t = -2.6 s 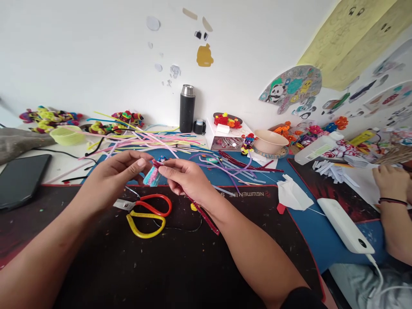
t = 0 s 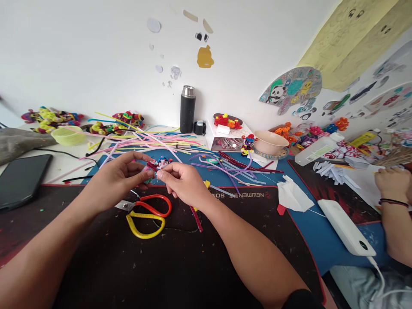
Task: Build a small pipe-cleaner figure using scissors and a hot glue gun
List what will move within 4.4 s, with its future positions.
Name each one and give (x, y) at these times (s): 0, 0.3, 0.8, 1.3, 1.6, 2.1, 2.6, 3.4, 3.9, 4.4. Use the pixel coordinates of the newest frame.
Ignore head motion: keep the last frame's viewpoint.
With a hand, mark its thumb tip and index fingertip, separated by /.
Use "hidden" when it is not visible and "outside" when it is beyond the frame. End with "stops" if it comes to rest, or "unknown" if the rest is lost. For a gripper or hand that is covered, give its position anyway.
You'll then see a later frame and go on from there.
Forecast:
left hand: (158, 170)/(152, 163) (156, 168)/(151, 163) (154, 170)/(152, 164) (148, 174)/(153, 167) (150, 171)/(153, 166) (149, 173)/(154, 167) (149, 173)/(155, 167) (155, 169)/(165, 162) (165, 173)/(160, 161) (156, 169)/(155, 162)
right hand: (153, 172)/(160, 179) (153, 173)/(160, 180) (154, 173)/(160, 180) (152, 172)/(159, 178) (153, 171)/(162, 178) (153, 171)/(161, 178) (153, 170)/(156, 172) (156, 167)/(157, 172) (156, 168)/(161, 169) (156, 169)/(160, 177)

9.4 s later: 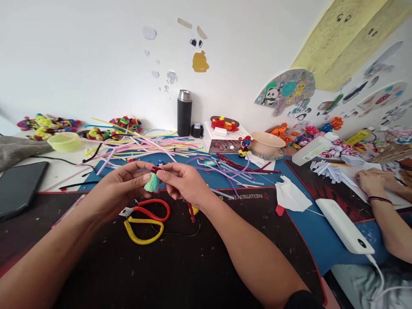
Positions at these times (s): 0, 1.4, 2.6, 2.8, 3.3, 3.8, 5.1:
small multicolored pipe-cleaner figure with teal skirt and dark red wrap: (154, 177) (155, 174) (152, 169) (150, 169) (149, 169) (151, 170) (152, 174)
left hand: (154, 176)/(154, 168) (154, 170)/(155, 166) (156, 173)/(147, 168) (155, 173)/(147, 168) (154, 171)/(145, 167) (156, 172)/(147, 167) (150, 174)/(150, 169)
right hand: (153, 172)/(156, 173) (154, 170)/(161, 174) (151, 176)/(159, 183) (151, 176)/(157, 182) (154, 176)/(157, 184) (155, 175)/(156, 183) (152, 174)/(157, 175)

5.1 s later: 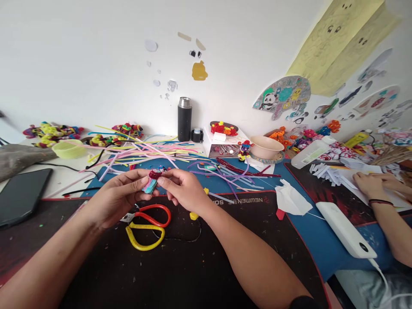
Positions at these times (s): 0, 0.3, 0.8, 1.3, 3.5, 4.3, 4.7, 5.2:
left hand: (152, 180)/(152, 174) (153, 181)/(155, 174) (154, 177)/(162, 173) (158, 179)/(158, 176) (156, 177)/(148, 172) (156, 174)/(146, 170) (154, 175)/(146, 172) (153, 177)/(147, 174)

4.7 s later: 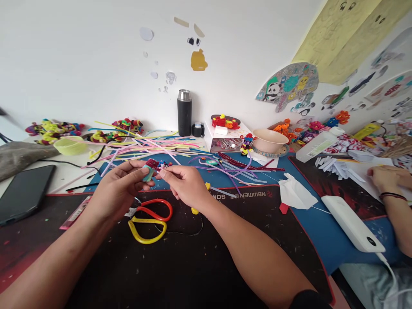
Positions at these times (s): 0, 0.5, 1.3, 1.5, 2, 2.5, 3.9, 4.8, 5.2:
small multicolored pipe-cleaner figure with teal skirt and dark red wrap: (153, 168) (153, 170) (153, 173) (154, 173) (153, 174) (158, 173) (154, 178) (157, 172) (157, 171)
left hand: (153, 170)/(146, 167) (152, 172)/(146, 169) (152, 174)/(153, 176) (152, 174)/(155, 178) (153, 171)/(157, 182) (155, 168)/(161, 168) (144, 176)/(153, 175) (163, 180)/(156, 167) (161, 176)/(154, 168)
right hand: (159, 170)/(155, 180) (156, 173)/(156, 183) (151, 175)/(158, 188) (151, 173)/(159, 187) (151, 173)/(159, 184) (156, 170)/(166, 183) (153, 178)/(168, 188) (153, 172)/(159, 183) (156, 171)/(158, 182)

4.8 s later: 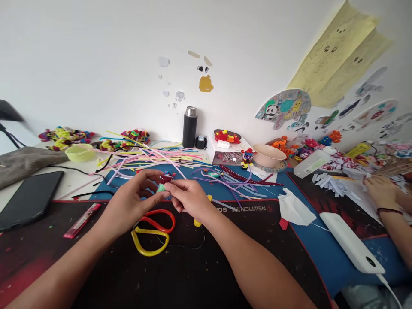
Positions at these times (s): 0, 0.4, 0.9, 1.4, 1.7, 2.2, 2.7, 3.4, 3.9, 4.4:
left hand: (171, 190)/(164, 178) (169, 187)/(161, 179) (167, 187)/(163, 180) (161, 185)/(160, 178) (161, 185)/(157, 176) (163, 185)/(157, 177) (167, 183)/(158, 177) (165, 183)/(159, 176) (163, 184)/(157, 177) (162, 187)/(158, 179)

